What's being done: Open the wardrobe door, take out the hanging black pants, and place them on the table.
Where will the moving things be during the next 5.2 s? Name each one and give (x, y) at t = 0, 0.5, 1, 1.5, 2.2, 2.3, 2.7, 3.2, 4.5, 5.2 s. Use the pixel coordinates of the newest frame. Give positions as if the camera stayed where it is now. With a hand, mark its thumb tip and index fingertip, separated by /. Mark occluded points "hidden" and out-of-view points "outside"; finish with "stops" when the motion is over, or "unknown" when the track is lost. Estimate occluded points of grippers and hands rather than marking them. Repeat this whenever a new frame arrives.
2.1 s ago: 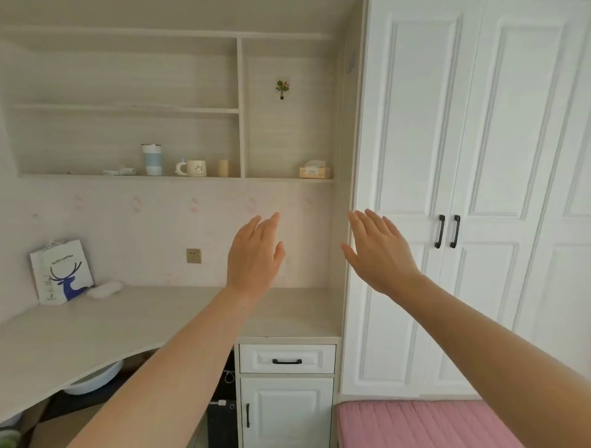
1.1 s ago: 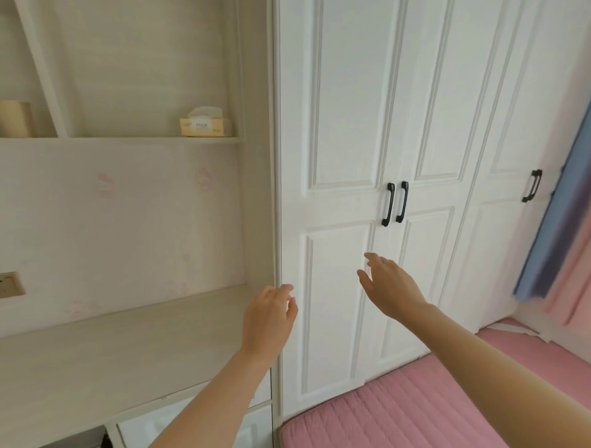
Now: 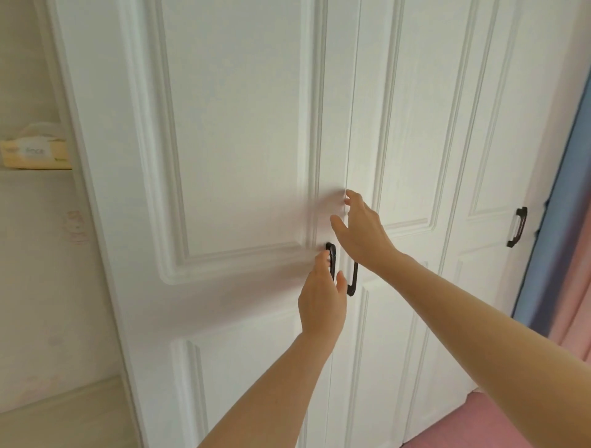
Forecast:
white wardrobe door with black handle: (226, 226) (232, 232) (239, 241) hidden hidden hidden hidden hidden (3, 256) (3, 256)
black pants and black top on hangers: hidden hidden hidden hidden outside outside outside outside (257, 365) (243, 353)
left hand: (338, 271)/(328, 249) (339, 273)/(331, 255) (370, 317)/(364, 312) outside unknown
right hand: (335, 214)/(347, 191) (339, 199)/(355, 178) (368, 223)/(391, 208) (375, 317)/(444, 277) unknown

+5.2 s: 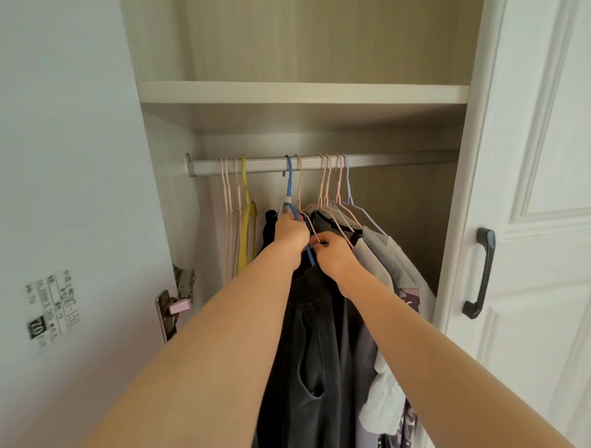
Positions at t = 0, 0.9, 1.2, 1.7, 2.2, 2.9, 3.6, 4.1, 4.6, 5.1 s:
black pants and black top on hangers: (309, 365) (318, 396) outside outside hidden hidden hidden hidden hidden hidden
left hand: (298, 222)/(306, 220) (302, 236)/(306, 231) (306, 280)/(311, 277) unknown
right hand: (320, 245)/(312, 242) (352, 255)/(336, 250) (380, 296)/(358, 292) unknown

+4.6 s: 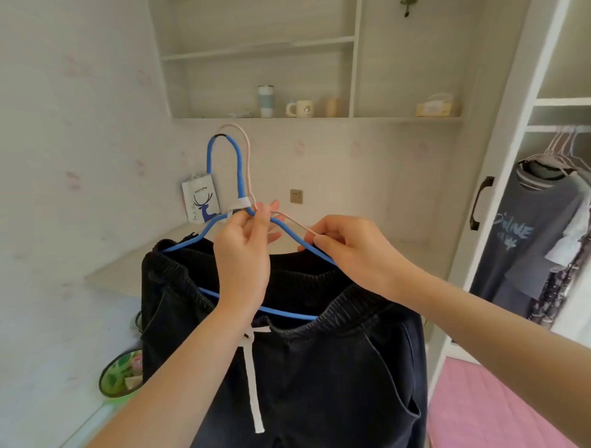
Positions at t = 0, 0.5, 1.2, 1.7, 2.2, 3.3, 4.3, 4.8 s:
black pants and black top on hangers: (295, 379) (229, 353) (227, 326) (225, 303) (201, 277) (204, 287) (217, 323) (219, 328)
left hand: (262, 205)/(270, 209) (181, 185)/(191, 189) (183, 186)/(189, 193) (167, 191)/(161, 192) (144, 169)/(143, 171) (161, 192)/(160, 193) (173, 226)/(172, 227) (171, 235)/(172, 235)
right hand: (316, 234)/(304, 247) (218, 223)/(231, 219) (234, 199)/(238, 202) (225, 181)/(228, 183) (198, 163)/(202, 164) (197, 184)/(200, 186) (204, 220)/(207, 222) (204, 226)/(208, 226)

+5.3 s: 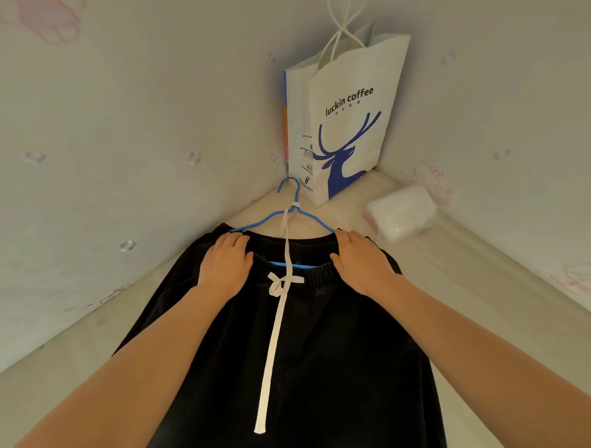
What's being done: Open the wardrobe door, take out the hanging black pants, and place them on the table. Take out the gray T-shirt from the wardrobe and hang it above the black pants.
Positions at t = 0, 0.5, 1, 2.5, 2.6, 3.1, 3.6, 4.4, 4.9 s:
black pants and black top on hangers: (291, 360) (280, 379) (316, 345) (316, 345) (316, 345) (316, 345) hidden hidden hidden
left hand: (250, 252)/(245, 236) (264, 372)/(264, 337) outside unknown
right hand: (332, 251)/(338, 229) (332, 378)/(342, 335) outside unknown

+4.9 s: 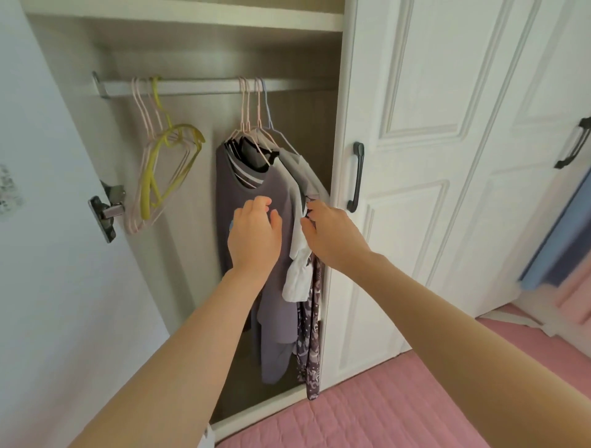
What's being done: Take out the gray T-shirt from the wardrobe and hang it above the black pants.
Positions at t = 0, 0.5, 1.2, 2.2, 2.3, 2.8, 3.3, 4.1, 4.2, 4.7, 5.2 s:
gray printed T-shirt and white T-shirt on hangers: (263, 263) (266, 255) (260, 247) (237, 249) (239, 258) (247, 338) outside hidden hidden hidden hidden
left hand: (272, 210)/(267, 199) (284, 180)/(267, 169) (252, 168)/(236, 153) (220, 133)/(227, 126) (219, 141)/(227, 134) (215, 193)/(229, 194) (196, 325)/(210, 306) unknown
right hand: (306, 215)/(309, 219) (297, 176)/(294, 166) (284, 175)/(276, 159) (255, 145)/(252, 143) (253, 150)/(250, 148) (253, 204)/(248, 204) (266, 345)/(251, 354) unknown

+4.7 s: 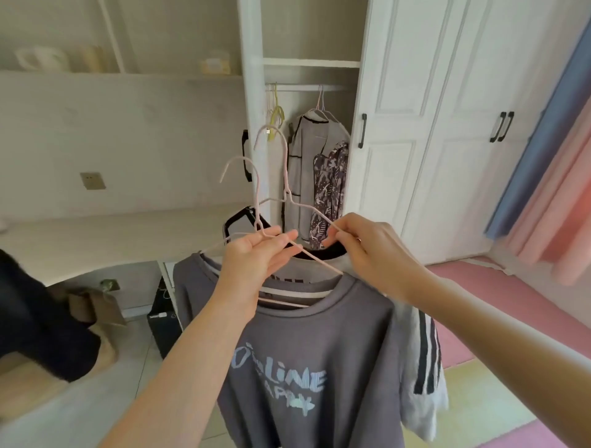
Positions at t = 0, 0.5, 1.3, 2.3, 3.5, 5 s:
gray printed T-shirt and white T-shirt on hangers: (300, 365) (199, 393) outside outside outside outside
left hand: (284, 236)/(284, 228) (187, 253)/(184, 243) outside outside outside outside
right hand: (340, 229)/(327, 237) (235, 257)/(224, 268) outside outside outside outside

